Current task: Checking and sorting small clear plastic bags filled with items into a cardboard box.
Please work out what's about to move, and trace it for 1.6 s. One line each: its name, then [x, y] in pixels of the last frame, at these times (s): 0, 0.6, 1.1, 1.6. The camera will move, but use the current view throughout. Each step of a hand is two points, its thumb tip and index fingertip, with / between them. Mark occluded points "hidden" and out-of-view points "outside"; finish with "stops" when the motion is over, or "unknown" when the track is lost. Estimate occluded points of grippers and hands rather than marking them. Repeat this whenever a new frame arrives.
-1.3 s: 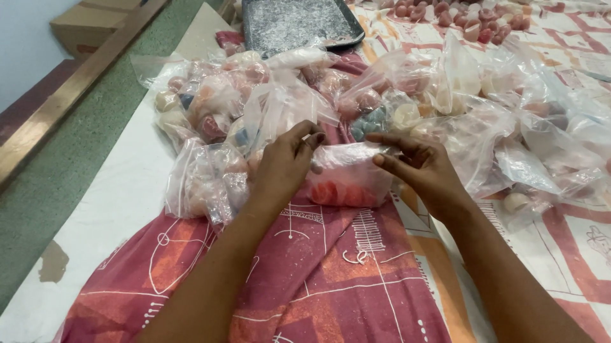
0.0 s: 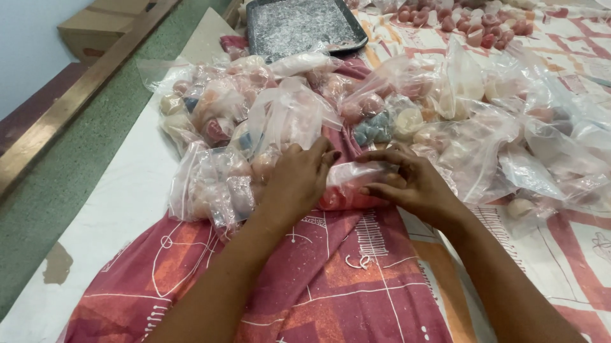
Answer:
small clear plastic bag of red items: [351, 187] [366, 190] [368, 193] [380, 194]
left hand: [335, 159]/[329, 154] [360, 206]/[355, 171] [351, 220]/[349, 181] [368, 221]/[374, 159]
right hand: [367, 185]/[360, 160] [371, 188]/[373, 176] [381, 172]/[379, 169] [385, 159]/[382, 154]

